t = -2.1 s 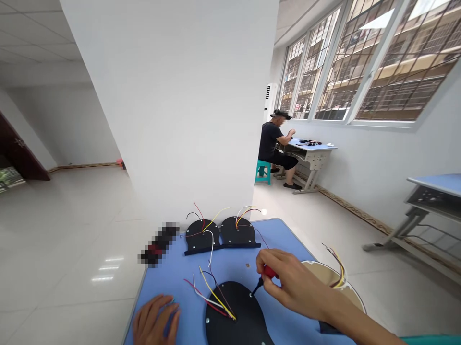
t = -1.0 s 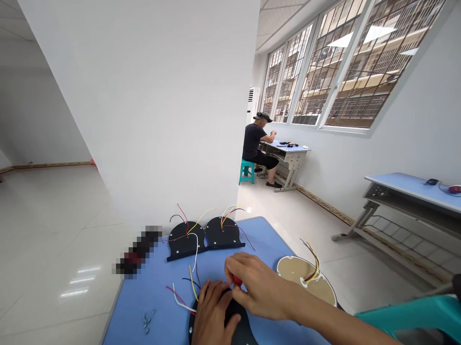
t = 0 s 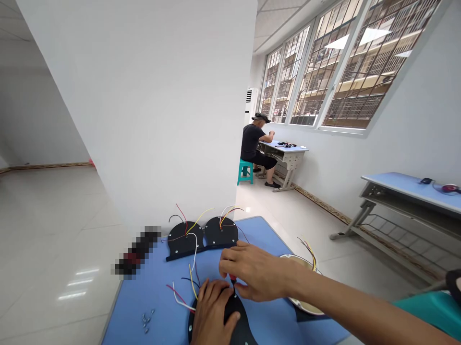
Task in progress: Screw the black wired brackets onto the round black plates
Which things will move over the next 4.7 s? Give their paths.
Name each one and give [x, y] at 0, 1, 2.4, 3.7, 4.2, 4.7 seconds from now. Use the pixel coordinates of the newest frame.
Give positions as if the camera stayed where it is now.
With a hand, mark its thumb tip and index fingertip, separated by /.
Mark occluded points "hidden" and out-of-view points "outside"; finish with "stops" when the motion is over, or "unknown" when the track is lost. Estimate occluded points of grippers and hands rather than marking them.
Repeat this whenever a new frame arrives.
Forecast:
red-handled screwdriver: [233, 279] [237, 287] [199, 296] [186, 300] [187, 312] [186, 310]
black cover plate with bracket: [230, 320] [226, 325] outside outside [216, 344] [215, 342]
left hand: [232, 314]/[236, 295] [230, 287]/[238, 280] [142, 327]/[141, 319] [195, 338]/[193, 311] stops
right hand: [231, 286]/[225, 279] [240, 286]/[232, 287] [199, 300]/[192, 301] [183, 305]/[178, 303] [185, 314]/[182, 311] [177, 298]/[185, 289]

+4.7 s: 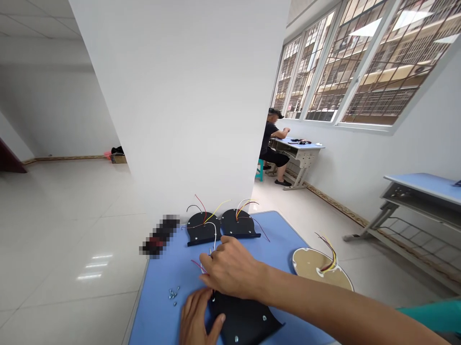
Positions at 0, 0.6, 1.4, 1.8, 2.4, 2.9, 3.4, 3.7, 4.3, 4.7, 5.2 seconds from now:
red-handled screwdriver: [215, 286] [233, 279] [261, 270] [281, 284] [279, 287] [272, 300] [272, 299] [275, 299] [275, 312] [272, 295] [276, 291]
black cover plate with bracket: [241, 315] [243, 318] [242, 307] [242, 307] [244, 300] [243, 300] [245, 301] stops
left hand: [216, 311]/[212, 291] [210, 301]/[217, 296] [182, 295]/[182, 291] [189, 300]/[189, 293] [268, 341]/[264, 310] outside/[263, 311] [256, 317]/[269, 315] [258, 314]/[267, 317] [261, 309]/[269, 311] [258, 308]/[266, 305] [256, 302]/[265, 303]
right hand: [206, 274]/[212, 268] [206, 279]/[205, 275] [259, 273]/[252, 274] [280, 284]/[273, 286] [281, 291]/[274, 291] [271, 298]/[272, 305] [267, 301]/[266, 296] [270, 310]/[268, 302] [273, 317]/[265, 308] [267, 300]/[269, 298] [275, 284]/[271, 291]

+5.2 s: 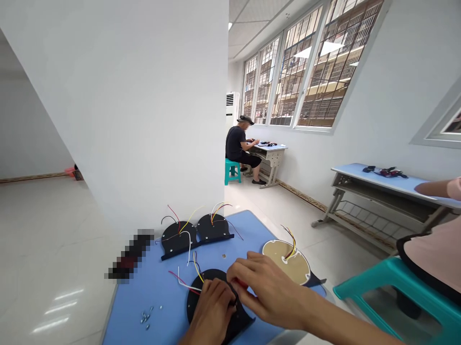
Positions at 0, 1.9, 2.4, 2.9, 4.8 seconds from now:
black cover plate with bracket: [215, 305] [203, 321] [203, 321] [204, 320] hidden
left hand: [230, 305]/[238, 304] outside/[216, 330] unknown
right hand: [236, 282]/[233, 290] [200, 325]/[202, 322] [204, 344]/[197, 329] [207, 331]/[193, 330] unknown

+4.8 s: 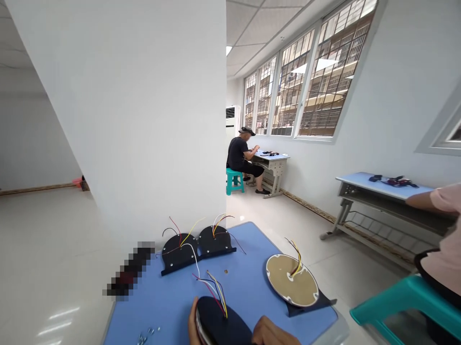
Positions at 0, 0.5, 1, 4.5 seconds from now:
black cover plate with bracket: hidden [252, 253] [253, 237] [267, 253]
round tan disc with wires: hidden hidden [229, 252] [256, 240]
round black wired plate with bracket: [215, 241] [215, 241] [215, 241] [217, 318]

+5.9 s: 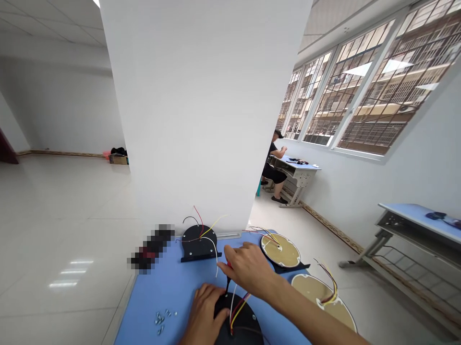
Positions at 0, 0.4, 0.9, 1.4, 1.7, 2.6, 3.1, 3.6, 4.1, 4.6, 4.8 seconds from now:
red-handled screwdriver: [229, 269] [233, 268] [230, 272] [231, 275] [238, 268] [292, 297] [276, 292] [271, 292] [267, 302] stops
round black wired plate with bracket: [236, 322] [236, 322] [237, 322] [238, 323] [238, 324] [239, 330] [241, 333] [238, 329] [241, 333] stops
left hand: [225, 311]/[228, 294] [225, 310]/[230, 293] [223, 303]/[227, 292] [221, 293]/[228, 294] [221, 290]/[227, 294] [167, 312]/[166, 308] [246, 328]/[258, 322] [243, 323]/[256, 315] stops
right hand: [222, 259]/[227, 263] [229, 265]/[236, 264] [229, 271]/[218, 266] [230, 265]/[221, 264] [239, 265]/[229, 265] [286, 293]/[282, 299] [273, 291]/[270, 294] [265, 286]/[265, 286] [264, 295]/[271, 302] [258, 292]/[271, 293] [265, 303]/[264, 304]

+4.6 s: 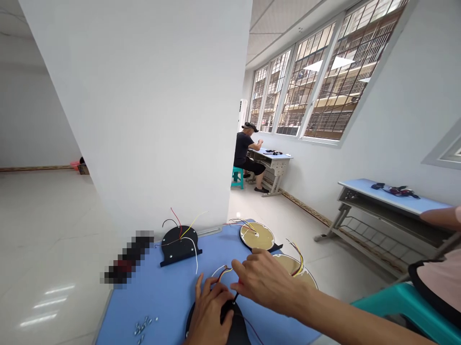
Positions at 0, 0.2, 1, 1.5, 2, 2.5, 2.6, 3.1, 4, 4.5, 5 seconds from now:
red-handled screwdriver: [238, 288] [238, 288] [238, 285] [246, 286] [265, 285] [224, 289] [218, 289] [197, 301] [188, 314] [187, 320] hidden
round black wired plate with bracket: [220, 324] [219, 323] [219, 324] [222, 329] [218, 333] [218, 333] [218, 333] [215, 343] outside stops
left hand: [224, 313]/[236, 303] [224, 314]/[237, 302] [225, 304]/[236, 303] [227, 299]/[238, 302] [138, 325]/[142, 325] [132, 341]/[133, 335] [132, 342]/[132, 337] outside/[188, 322] outside/[189, 322] outside/[189, 324] [186, 336]/[191, 324]
right hand: [232, 282]/[244, 279] [237, 290]/[236, 292] [235, 276]/[233, 279] [242, 280]/[239, 286] [264, 278]/[260, 284] [218, 285]/[214, 290] [213, 289]/[207, 291] [195, 301]/[184, 301] [183, 317]/[179, 314] [175, 330]/[180, 316] [177, 321]/[180, 312]

